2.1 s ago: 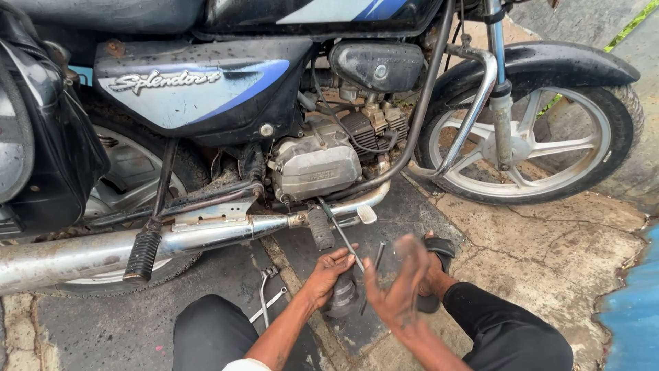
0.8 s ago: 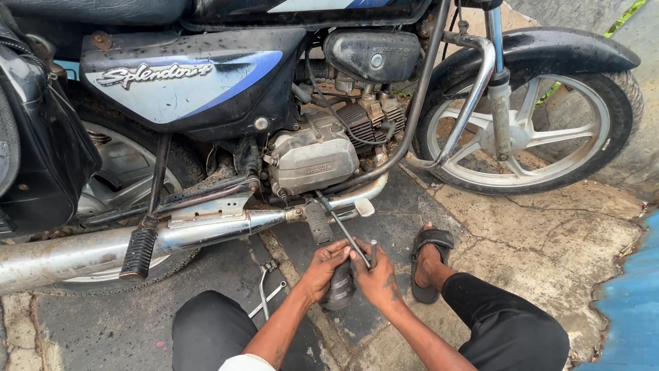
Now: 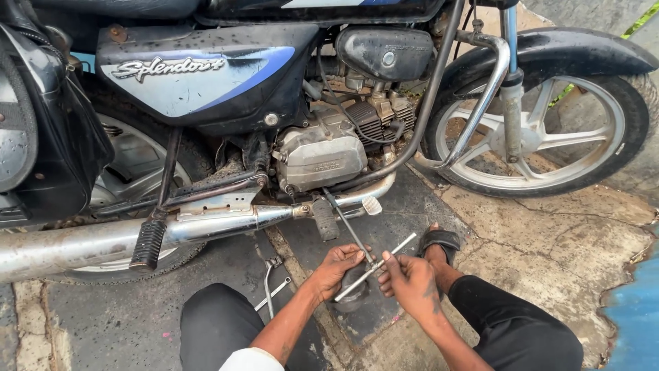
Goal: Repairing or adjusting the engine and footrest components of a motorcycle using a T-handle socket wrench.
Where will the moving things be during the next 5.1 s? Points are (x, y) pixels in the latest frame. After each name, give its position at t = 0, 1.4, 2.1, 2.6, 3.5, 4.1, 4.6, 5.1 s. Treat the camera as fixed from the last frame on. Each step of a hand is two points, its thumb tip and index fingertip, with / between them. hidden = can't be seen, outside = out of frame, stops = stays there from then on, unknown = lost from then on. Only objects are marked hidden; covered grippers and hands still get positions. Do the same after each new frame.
left hand: (364, 255)/(371, 252) (367, 257)/(371, 255) (364, 254)/(369, 255) (364, 251)/(369, 252) (365, 254)/(370, 253) (368, 255)/(370, 237) (367, 253)/(371, 243) (365, 251)/(368, 255)
right hand: (385, 257)/(382, 273) (384, 272)/(392, 275) (372, 280)/(378, 274) (375, 275)/(385, 276) (378, 279)/(380, 269) (379, 271)/(382, 276) (377, 273)/(380, 279) (372, 299)/(365, 278)

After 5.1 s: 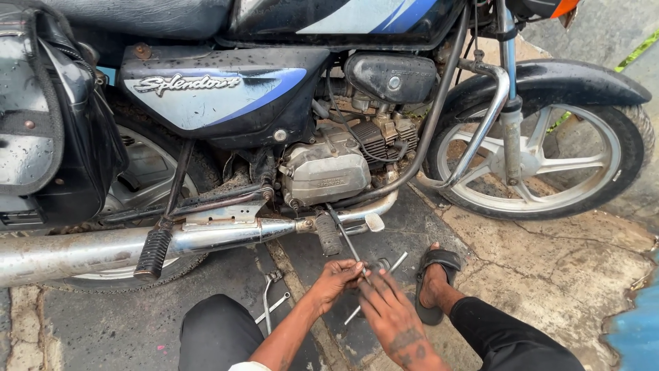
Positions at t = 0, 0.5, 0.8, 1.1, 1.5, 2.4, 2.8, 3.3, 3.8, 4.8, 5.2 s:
right hand: (369, 315)/(363, 294) (367, 296)/(368, 288) (367, 286)/(374, 288) (372, 299)/(382, 302) (377, 300)/(372, 287) (368, 301)/(366, 285) (374, 305)/(364, 282) (363, 294)/(366, 278) (373, 314)/(362, 290) (365, 294)/(369, 294) (375, 310)/(361, 285)

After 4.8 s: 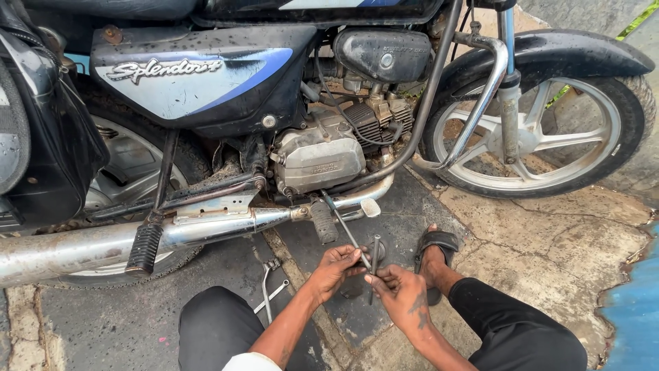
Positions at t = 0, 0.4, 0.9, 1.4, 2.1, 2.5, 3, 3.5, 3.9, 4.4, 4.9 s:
right hand: (370, 279)/(373, 278) (379, 294)/(365, 270) (366, 281)/(371, 273) (375, 283)/(378, 273) (377, 291)/(372, 275) (375, 279)/(378, 273) (377, 277)/(380, 271) (380, 285)/(374, 274) (368, 272)/(375, 276) (375, 298)/(362, 273) (370, 277)/(379, 276)

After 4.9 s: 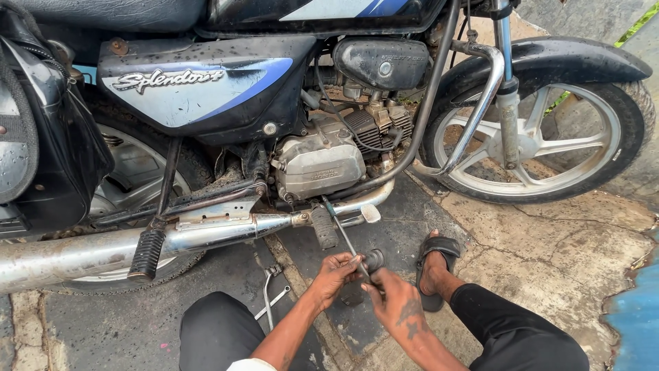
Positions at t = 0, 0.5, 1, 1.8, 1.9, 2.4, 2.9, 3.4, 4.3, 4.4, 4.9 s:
right hand: (365, 285)/(375, 284) (368, 308)/(358, 283) (375, 289)/(368, 272) (375, 300)/(361, 277) (376, 291)/(365, 276) (368, 286)/(372, 284) (371, 302)/(356, 290) (366, 292)/(369, 285) (372, 293)/(367, 286) (368, 290)/(370, 283) (369, 289)/(377, 290)

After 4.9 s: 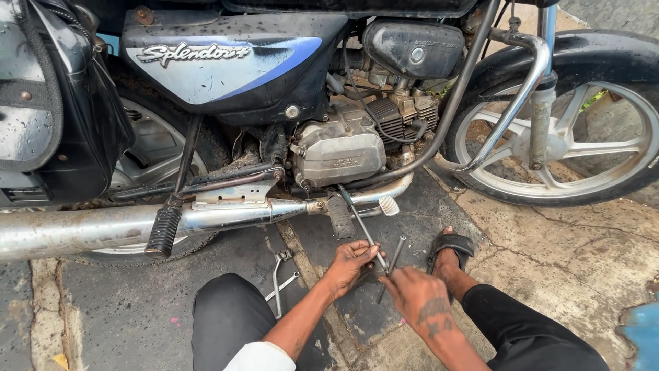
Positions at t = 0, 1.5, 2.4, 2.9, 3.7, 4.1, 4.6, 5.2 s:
right hand: (385, 281)/(393, 282) (384, 289)/(383, 271) (385, 276)/(394, 278) (393, 292)/(381, 270) (392, 271)/(392, 271) (386, 283)/(378, 270) (389, 279)/(390, 273) (385, 295)/(382, 285)

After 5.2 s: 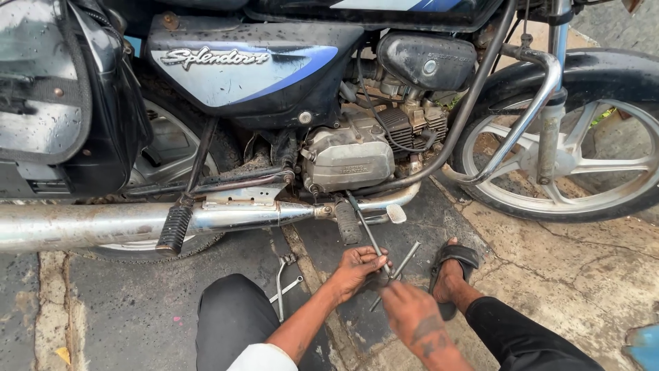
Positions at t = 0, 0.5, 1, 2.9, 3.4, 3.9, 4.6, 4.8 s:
T-handle socket wrench: (375, 245) (374, 246) (374, 246) hidden hidden (447, 253) (388, 259) (394, 266)
left hand: (385, 260)/(387, 254) (383, 260)/(386, 255) (380, 257)/(383, 256) (438, 303)/(428, 297) unknown
right hand: (387, 302)/(385, 292) (396, 296)/(384, 273) (396, 292)/(389, 266) unknown

